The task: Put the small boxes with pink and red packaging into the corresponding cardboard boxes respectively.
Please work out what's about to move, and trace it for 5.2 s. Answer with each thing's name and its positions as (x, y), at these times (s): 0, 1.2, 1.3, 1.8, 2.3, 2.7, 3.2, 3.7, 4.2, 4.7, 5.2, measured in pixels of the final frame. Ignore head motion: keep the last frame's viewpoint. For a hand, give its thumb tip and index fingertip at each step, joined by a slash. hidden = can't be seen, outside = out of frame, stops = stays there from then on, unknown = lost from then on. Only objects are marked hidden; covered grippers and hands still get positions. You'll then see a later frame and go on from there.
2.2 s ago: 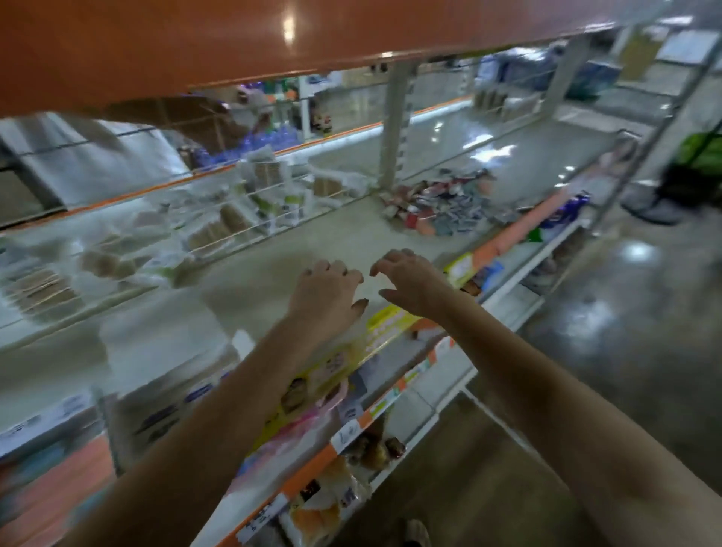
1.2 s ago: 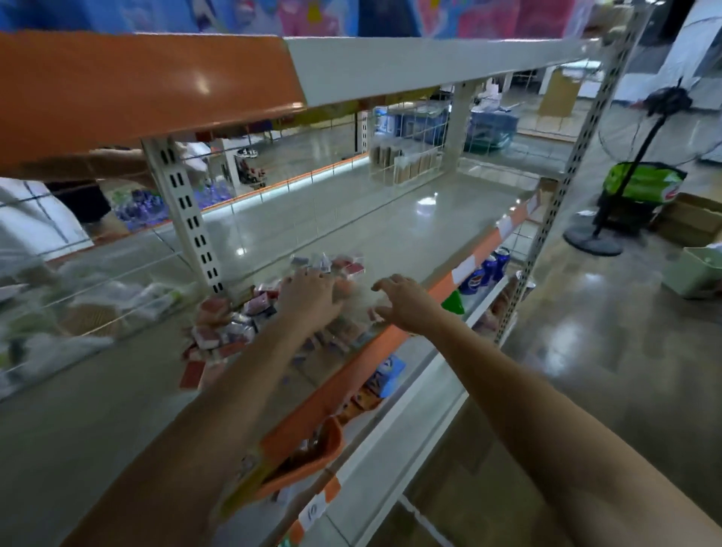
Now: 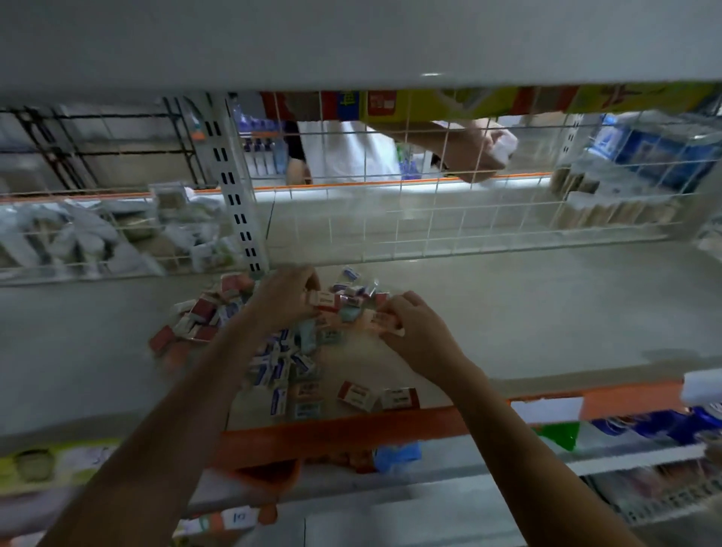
small red and white eraser box: (323, 300) (193, 400) (129, 431) outside outside outside outside outside outside outside outside
small pink eraser: (378, 321) (248, 377) (191, 401) outside outside outside outside outside outside outside hidden
left hand: (327, 309)/(316, 291) (198, 419)/(180, 392) (143, 447)/(113, 415) outside outside outside outside outside outside outside outside
right hand: (376, 323)/(377, 306) (263, 353)/(233, 367) (204, 377)/(170, 394) outside outside outside outside outside outside outside outside

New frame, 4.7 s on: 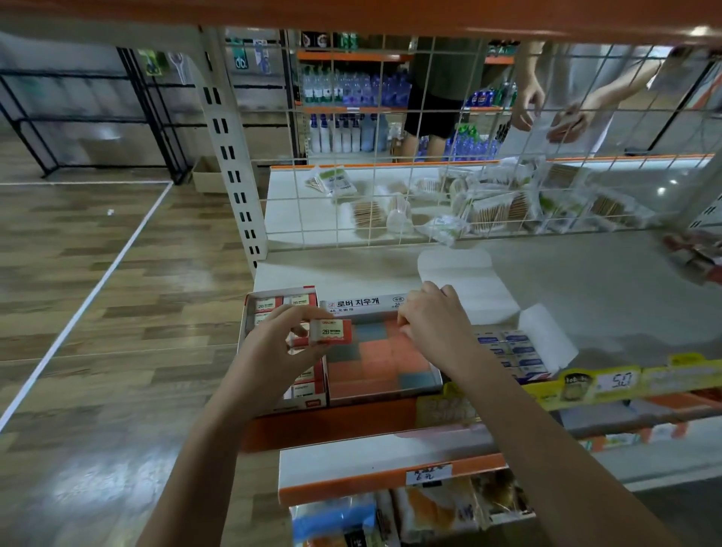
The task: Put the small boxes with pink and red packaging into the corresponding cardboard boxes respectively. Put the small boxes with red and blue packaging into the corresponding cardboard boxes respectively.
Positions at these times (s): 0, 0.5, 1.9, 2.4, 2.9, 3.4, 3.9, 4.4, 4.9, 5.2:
small red and white eraser box: (331, 330) (261, 334) hidden hidden hidden hidden hidden hidden hidden hidden
left hand: (329, 345)/(335, 317) (262, 339)/(259, 310) outside outside outside outside outside outside outside outside
right hand: (397, 316)/(396, 318) (318, 340)/(330, 339) outside outside outside outside outside outside outside outside

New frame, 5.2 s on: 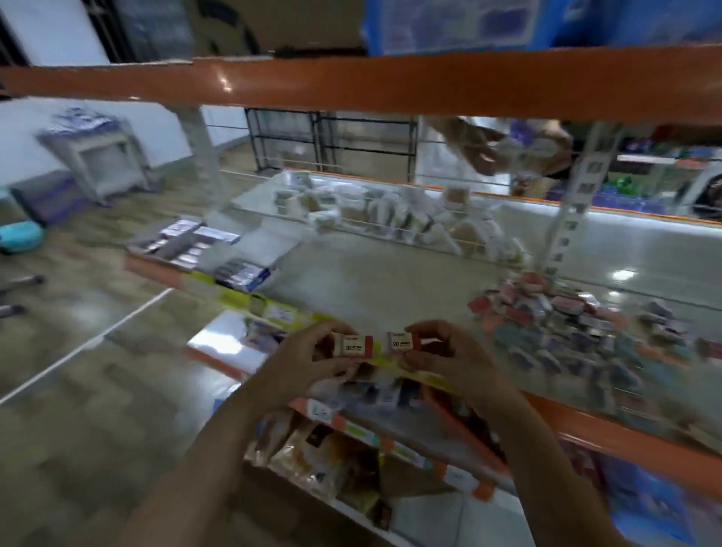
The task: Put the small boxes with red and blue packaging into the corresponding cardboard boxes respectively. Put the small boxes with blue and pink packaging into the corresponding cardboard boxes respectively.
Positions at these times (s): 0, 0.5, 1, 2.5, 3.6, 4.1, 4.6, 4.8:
small red and white eraser box: (355, 346) (197, 299) (152, 238) (155, 225) hidden hidden hidden hidden
small red and white eraser box: (403, 342) (248, 287) (187, 228) hidden hidden hidden hidden hidden
left hand: (355, 363)/(358, 335) (201, 310)/(199, 286) (159, 247)/(154, 226) (155, 232)/(158, 221) (210, 227)/(223, 225) (341, 336)/(362, 319) (557, 405)/(568, 384) (624, 383)/(640, 369)
right hand: (405, 356)/(405, 335) (249, 293)/(247, 282) (189, 230)/(187, 222) (170, 237)/(178, 232) (210, 232)/(220, 226) (363, 363)/(389, 350) (600, 463)/(626, 449) (690, 464)/(721, 457)

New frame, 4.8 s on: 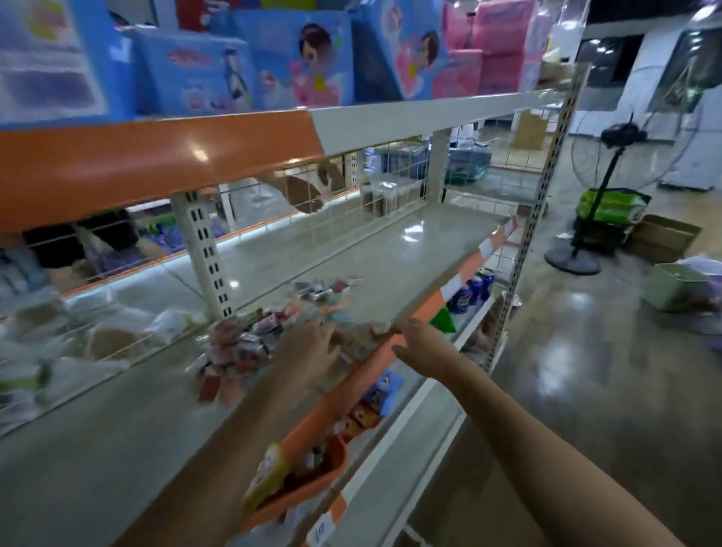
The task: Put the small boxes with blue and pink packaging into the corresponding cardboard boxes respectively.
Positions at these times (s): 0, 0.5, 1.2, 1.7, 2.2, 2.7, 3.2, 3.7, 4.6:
small red and white eraser box: (379, 329) (373, 329) (383, 314) (390, 309) (401, 306) (396, 309) (400, 304) (379, 330) outside
small blue and white eraser box: hidden hidden (361, 318) (371, 320) (383, 315) (378, 318) (377, 319) (362, 346) outside
left hand: (341, 342)/(336, 326) (335, 329)/(329, 314) (368, 320)/(359, 313) (370, 312)/(370, 312) (385, 311)/(376, 312) (386, 320)/(375, 317) (379, 321)/(374, 311) (379, 350)/(359, 339) outside
right hand: (393, 349)/(393, 333) (375, 321)/(369, 319) (385, 322)/(383, 306) (394, 313)/(384, 304) (400, 307)/(391, 291) (404, 318)/(390, 297) (407, 314)/(395, 293) (385, 337)/(380, 319) outside

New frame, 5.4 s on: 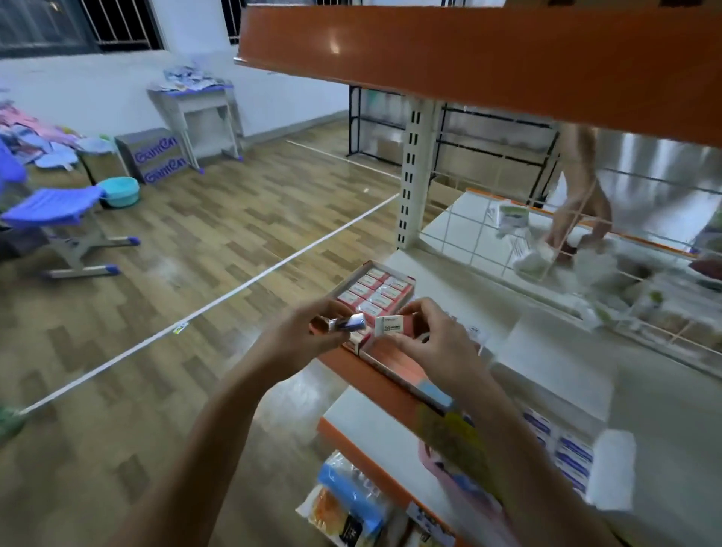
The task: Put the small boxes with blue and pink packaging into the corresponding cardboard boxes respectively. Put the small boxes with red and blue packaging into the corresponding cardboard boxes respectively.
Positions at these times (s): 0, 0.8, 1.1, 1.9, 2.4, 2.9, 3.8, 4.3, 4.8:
small blue and white eraser box: (347, 324) (327, 270) (366, 276) (555, 408) hidden hidden hidden hidden hidden
left hand: (348, 335)/(358, 313) (326, 281)/(332, 267) (367, 287)/(369, 274) (563, 404)/(578, 390) (580, 413)/(591, 408) (578, 421)/(595, 415) outside unknown
right hand: (380, 332)/(392, 312) (328, 300)/(348, 286) (364, 303)/(386, 295) (616, 446)/(634, 448) (612, 451)/(625, 443) (611, 453)/(624, 440) outside unknown

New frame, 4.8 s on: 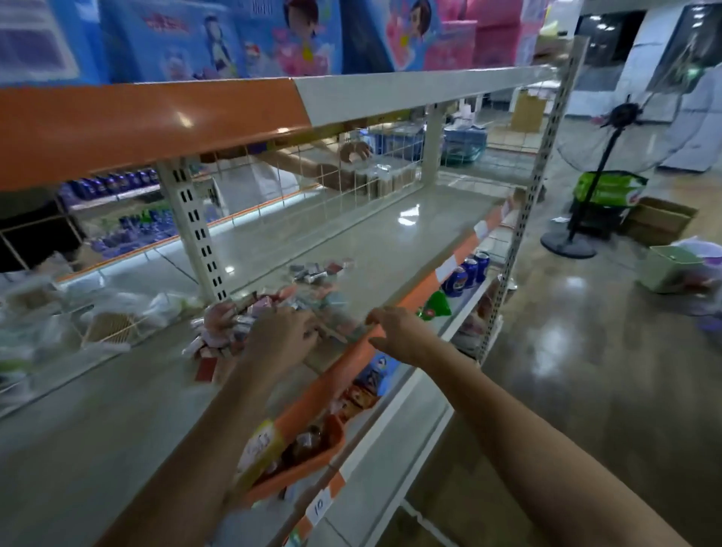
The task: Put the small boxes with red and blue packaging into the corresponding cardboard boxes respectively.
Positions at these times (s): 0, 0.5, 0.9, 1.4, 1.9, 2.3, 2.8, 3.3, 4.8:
small red and white eraser box: hidden hidden (292, 294) (329, 286) (332, 307) (322, 327) (246, 441) outside hidden
small light blue eraser: hidden (335, 300) (336, 294) (345, 283) (348, 292) (330, 313) (269, 387) outside hidden
left hand: (317, 327)/(315, 319) (277, 310)/(292, 282) (290, 298)/(290, 283) (336, 294)/(322, 281) (336, 314)/(326, 298) (327, 340)/(322, 315) (260, 449)/(231, 435) unknown
right hand: (371, 336)/(369, 317) (335, 300)/(338, 292) (339, 294)/(330, 286) (348, 277)/(342, 283) (353, 306)/(342, 289) (337, 322)/(317, 309) (272, 402)/(248, 386) outside unknown

